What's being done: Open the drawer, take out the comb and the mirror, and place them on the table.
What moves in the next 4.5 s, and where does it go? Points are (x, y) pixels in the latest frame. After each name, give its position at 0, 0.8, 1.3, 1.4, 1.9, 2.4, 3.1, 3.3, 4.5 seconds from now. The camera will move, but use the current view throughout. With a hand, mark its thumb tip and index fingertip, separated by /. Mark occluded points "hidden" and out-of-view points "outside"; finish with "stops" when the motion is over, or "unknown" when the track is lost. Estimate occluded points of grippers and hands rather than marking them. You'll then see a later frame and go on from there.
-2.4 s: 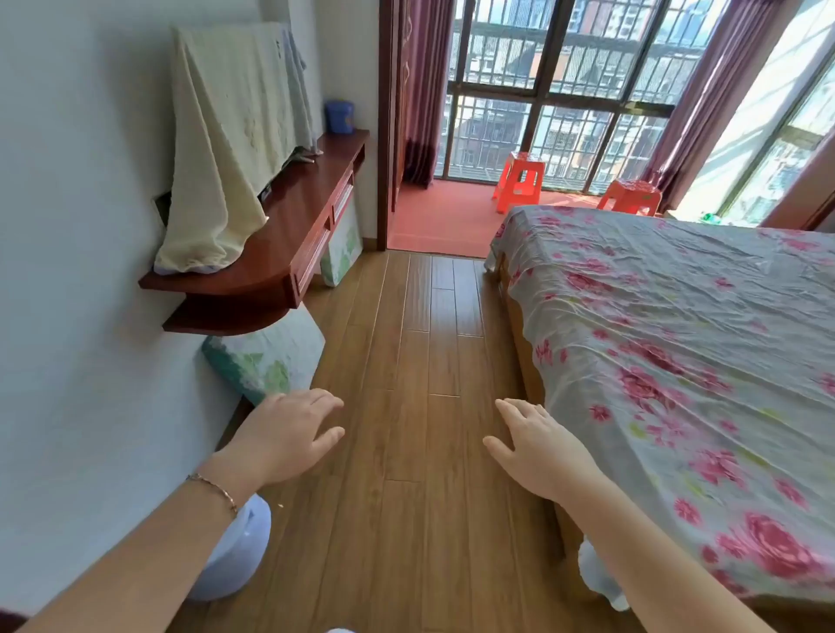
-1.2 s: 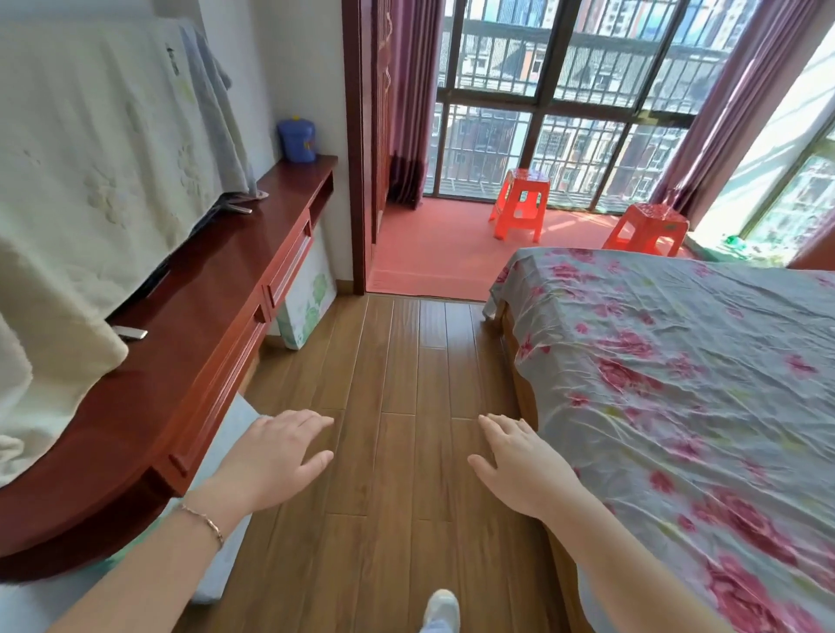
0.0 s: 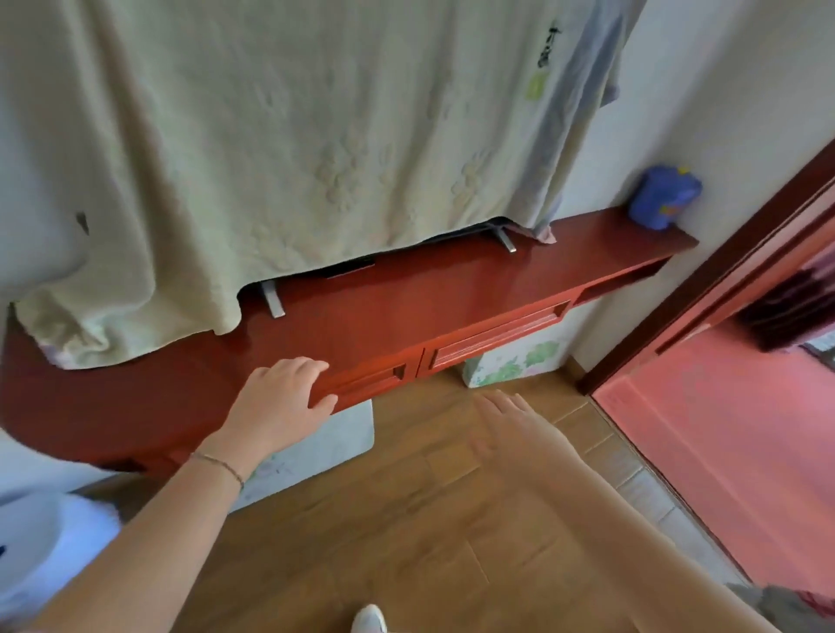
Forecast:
red-fronted wooden drawer: (355, 388) (355, 388) (355, 388) (355, 388) (308, 419) (316, 458) (332, 510) (334, 516) (355, 524)
left hand: (339, 388)/(332, 355) (237, 433)/(227, 412) (238, 465)/(253, 456) (234, 464)/(249, 454) (225, 466)/(238, 452) (234, 509)/(247, 494) (249, 564)/(263, 541) (250, 571)/(265, 548) (339, 485)/(344, 494)
right hand: (469, 428)/(468, 382) (353, 381)/(346, 367) (378, 403)/(372, 405) (379, 403)/(372, 396) (386, 408)/(379, 398) (405, 443)/(396, 430) (418, 470)/(417, 462) (421, 472)/(421, 464) (388, 477)/(379, 483)

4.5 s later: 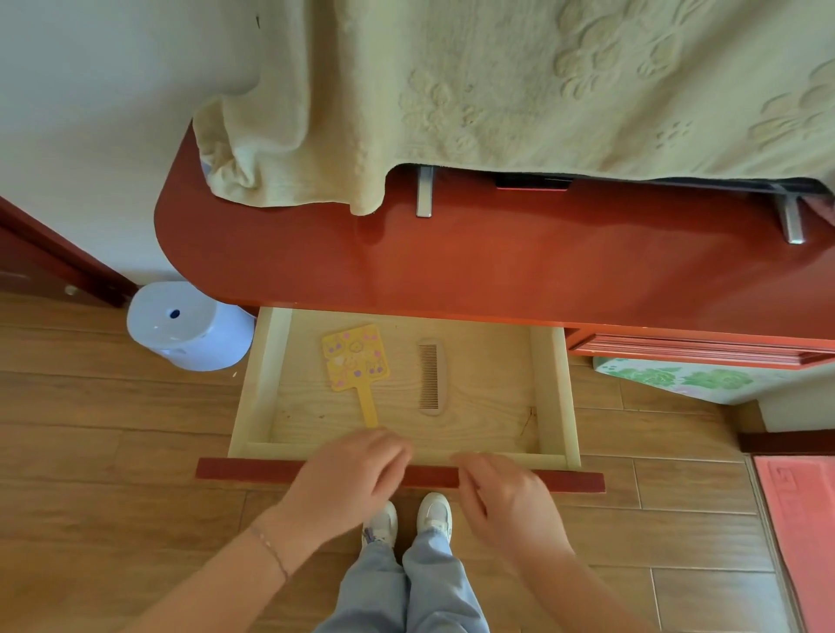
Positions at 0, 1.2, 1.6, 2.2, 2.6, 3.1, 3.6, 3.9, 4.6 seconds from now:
yellow hand mirror: (357, 365) (358, 368) (360, 369) (421, 375) (476, 307) (485, 235) stops
beige comb: (433, 376) (434, 371) (441, 374) (488, 363) (561, 303) (551, 263) (541, 255) stops
left hand: (407, 453)/(409, 459) (366, 411)/(351, 418) (369, 413)/(355, 419) (401, 428)/(400, 431) (463, 369)/(463, 372) (488, 280)/(489, 286) (493, 266)/(491, 278) (487, 263)/(472, 289) (488, 262)/(468, 278)
right hand: (464, 473)/(451, 468) (436, 381)/(455, 383) (442, 378)/(450, 378) (502, 368)/(494, 362) (572, 316)/(558, 308) (564, 276)/(556, 270) (551, 257)/(547, 258) (554, 258)/(553, 264) (561, 259)/(561, 269)

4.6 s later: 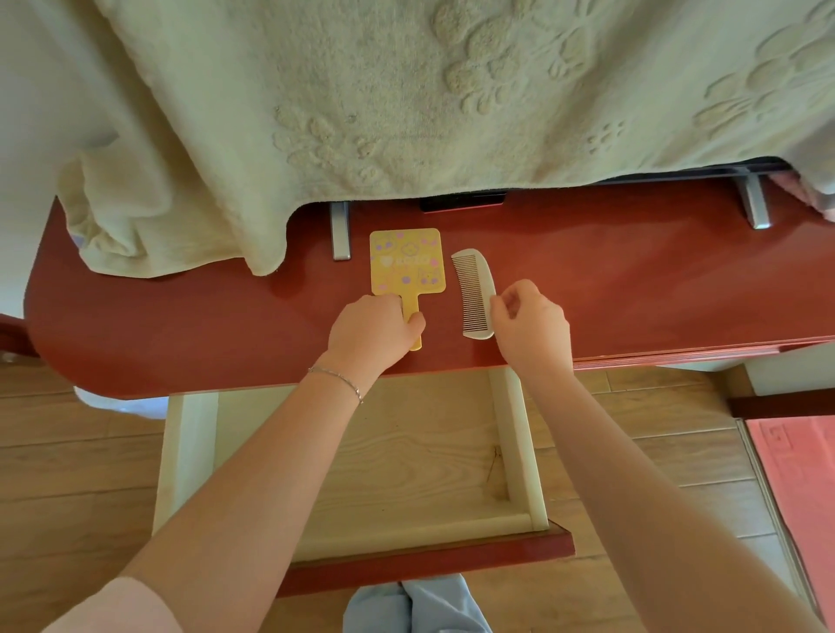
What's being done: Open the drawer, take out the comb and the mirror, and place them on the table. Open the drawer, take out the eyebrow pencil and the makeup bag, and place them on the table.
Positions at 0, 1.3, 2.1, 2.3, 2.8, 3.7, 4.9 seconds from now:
red-fronted wooden drawer: (376, 569) (356, 552) (356, 485) (355, 459) (353, 400) (377, 383) (377, 383)
left hand: (417, 307)/(398, 328) (322, 591)/(308, 479) (309, 524)/(282, 415) (308, 493)/(275, 390) (309, 419)/(274, 330) (334, 400)/(311, 329) (656, 544)/(704, 488)
right hand: (499, 294)/(502, 303) (405, 579)/(394, 474) (406, 509)/(426, 397) (401, 478)/(428, 370) (402, 411)/(426, 311) (400, 387)/(422, 314) outside

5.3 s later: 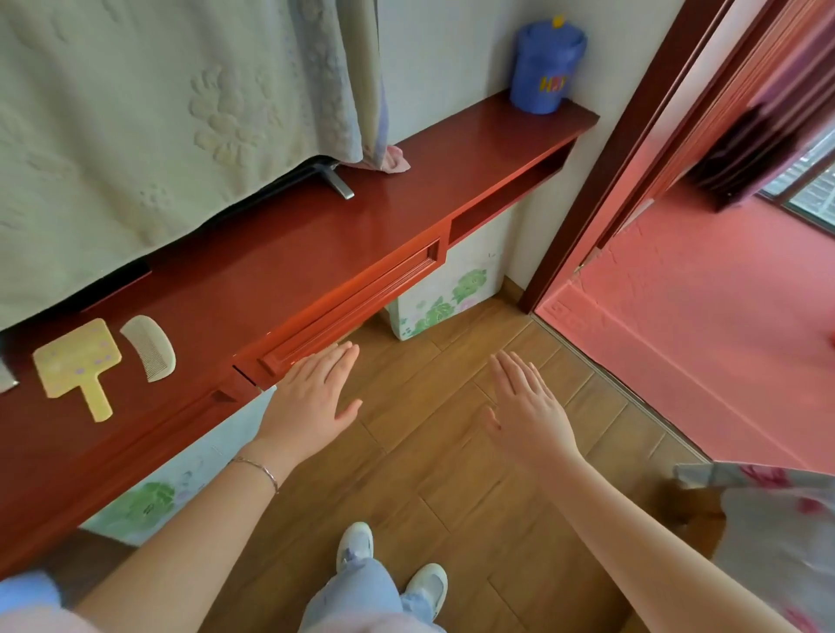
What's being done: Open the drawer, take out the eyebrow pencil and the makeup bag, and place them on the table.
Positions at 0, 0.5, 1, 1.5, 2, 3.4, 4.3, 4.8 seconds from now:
red-fronted wooden drawer: (352, 308) (352, 308) (352, 308) (352, 308) (352, 308) (386, 329) (423, 369) (440, 379)
left hand: (356, 403)/(350, 350) (349, 343)/(330, 299) (315, 311)/(285, 277) (353, 314)/(314, 292) (307, 358)/(317, 354) (317, 401)/(328, 396) (353, 447)/(361, 437) (367, 462)/(373, 440)
right hand: (482, 402)/(493, 348) (458, 322)/(461, 274) (413, 269)/(398, 232) (405, 268)/(376, 245) (417, 284)/(409, 290) (440, 311)/(430, 301) (476, 344)/(472, 334) (487, 354)/(486, 345)

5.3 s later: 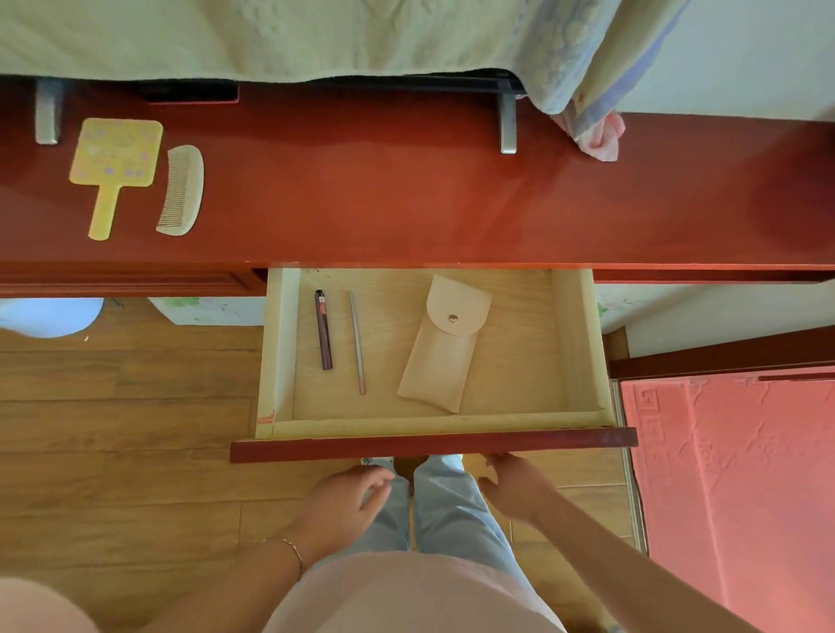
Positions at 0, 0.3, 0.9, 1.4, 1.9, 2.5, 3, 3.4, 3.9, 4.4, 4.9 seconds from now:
dark brown eyebrow pencil: (324, 330) (324, 330) (324, 330) (326, 306) (339, 314) (285, 260) (248, 162) (257, 166) stops
thin silver-pink eyebrow pencil: (357, 343) (357, 343) (357, 343) (356, 341) (361, 340) (307, 240) (301, 188) (301, 190) (299, 181) stops
left hand: (386, 479)/(393, 471) (429, 466)/(436, 459) (346, 335)/(350, 319) (324, 340)/(318, 329) (335, 335)/(328, 327) (287, 273)/(275, 264) (254, 172)/(238, 164) (266, 177)/(244, 164) (273, 155)/(256, 141) (405, 317)/(407, 329) (412, 331)/(419, 338)
right hand: (482, 473)/(481, 453) (439, 479)/(415, 448) (386, 344)/(384, 329) (355, 334)/(369, 342) (363, 336)/(372, 344) (295, 232)/(319, 246) (295, 181)/(311, 196) (293, 183)/(307, 191) (325, 178)/(328, 197) (492, 337)/(492, 337) (473, 335)/(467, 335)

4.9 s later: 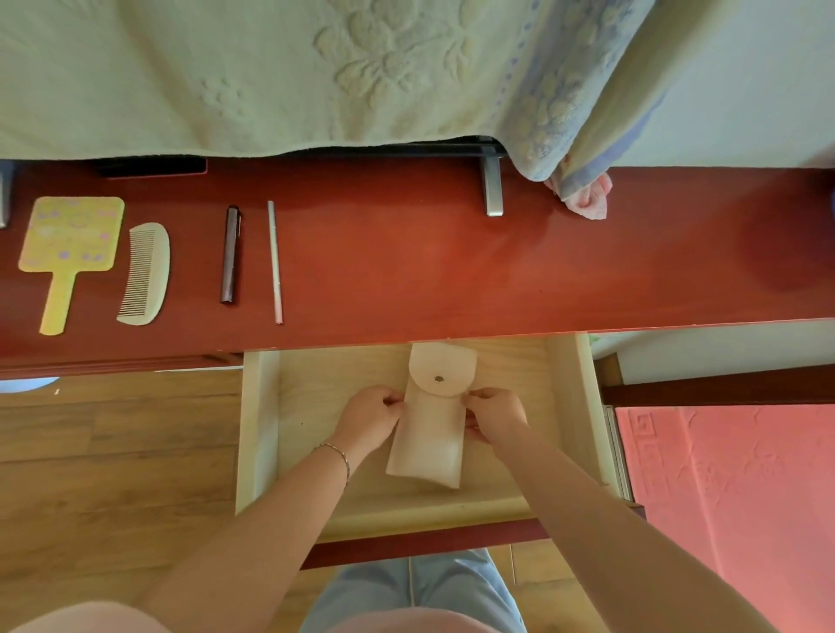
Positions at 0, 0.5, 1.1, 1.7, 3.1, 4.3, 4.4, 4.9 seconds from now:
red-fronted wooden drawer: (437, 540) (437, 540) (437, 540) (437, 540) (437, 540) (432, 497) (430, 476) (424, 382)
cream makeup pouch: (433, 415) (439, 455) (395, 365) (362, 248) stops
left hand: (402, 402)/(410, 407) (403, 436)/(397, 444) (360, 358)/(357, 365) (320, 256)/(330, 267) (419, 416)/(405, 341) (394, 516)/(410, 415) (391, 497)/(406, 398) (378, 392)/(394, 321)
right hand: (467, 401)/(460, 402) (466, 416)/(463, 416) (431, 329)/(428, 331) (397, 236)/(396, 236) (438, 400)/(443, 355) (470, 523)/(458, 411) (470, 497)/(462, 392) (463, 396)/(473, 308)

